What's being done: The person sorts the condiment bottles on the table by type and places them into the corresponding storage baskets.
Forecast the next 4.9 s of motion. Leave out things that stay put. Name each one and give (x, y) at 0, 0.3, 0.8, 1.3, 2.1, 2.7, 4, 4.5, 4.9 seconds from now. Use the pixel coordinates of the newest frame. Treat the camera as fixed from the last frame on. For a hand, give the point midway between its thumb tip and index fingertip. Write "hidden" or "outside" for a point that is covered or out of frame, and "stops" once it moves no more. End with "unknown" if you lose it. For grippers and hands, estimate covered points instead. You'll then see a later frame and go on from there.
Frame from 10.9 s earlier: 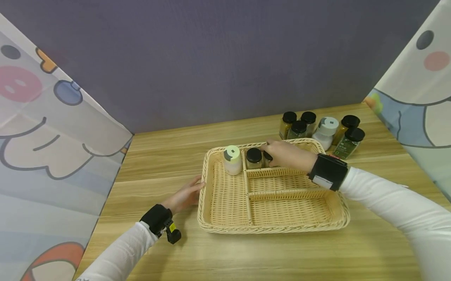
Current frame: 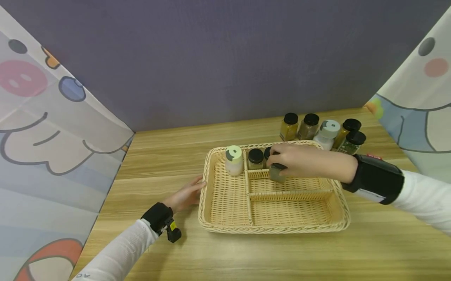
black-lidded jar of green spice: (278, 172) (273, 176) (266, 179) (261, 182) (258, 182) (256, 183) stops
right hand: (276, 174) (271, 179) (264, 184) (257, 188) (255, 190) (255, 191) stops

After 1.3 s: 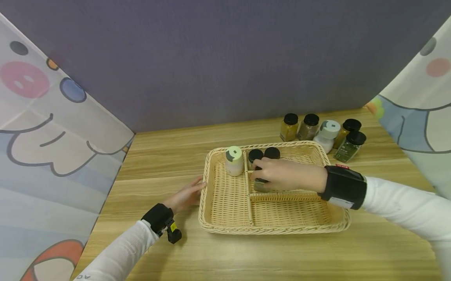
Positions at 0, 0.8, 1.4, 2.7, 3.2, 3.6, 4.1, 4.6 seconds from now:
right hand: (258, 188) (256, 190) (255, 191) (255, 194) (255, 194) (254, 194) (252, 191) (251, 181)

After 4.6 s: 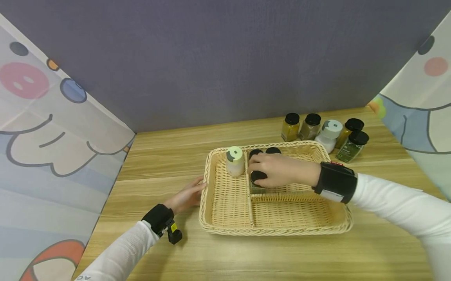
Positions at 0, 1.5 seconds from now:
right hand: (251, 181) (284, 143)

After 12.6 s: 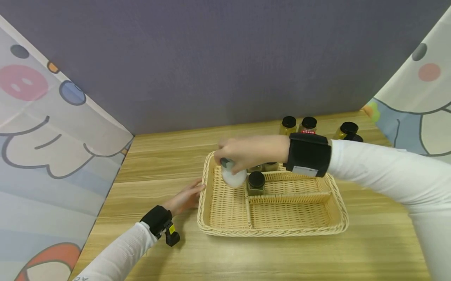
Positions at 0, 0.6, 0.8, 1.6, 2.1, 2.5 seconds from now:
white shaker bottle with grey lid: (233, 173) (230, 181) (229, 182) (228, 186) (230, 186) (231, 189)
right hand: (225, 172) (222, 181) (221, 182) (221, 187) (223, 189) (225, 191)

